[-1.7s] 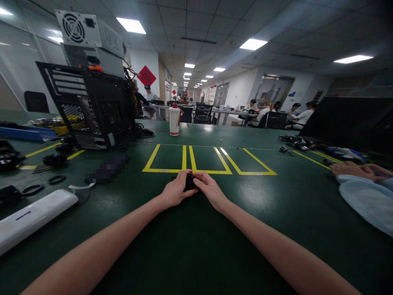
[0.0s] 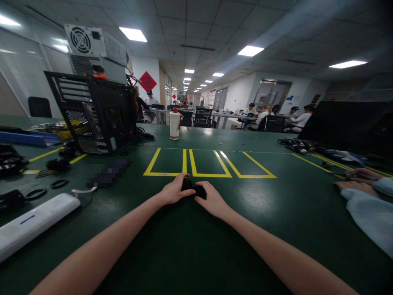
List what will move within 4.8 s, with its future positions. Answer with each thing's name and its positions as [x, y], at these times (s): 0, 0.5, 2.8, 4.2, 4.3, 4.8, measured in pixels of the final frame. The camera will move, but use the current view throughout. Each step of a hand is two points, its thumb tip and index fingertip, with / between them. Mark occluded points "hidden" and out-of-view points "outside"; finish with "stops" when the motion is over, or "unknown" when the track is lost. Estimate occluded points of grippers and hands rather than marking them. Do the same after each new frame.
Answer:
black cylindrical housing: [186, 185] [186, 185] hidden [191, 179] stops
black threaded ring: [200, 192] [203, 190] [242, 240] [195, 179] stops
right hand: [197, 198]/[195, 185] [201, 192]/[202, 183] [239, 243]/[231, 232] [197, 178]/[194, 172] stops

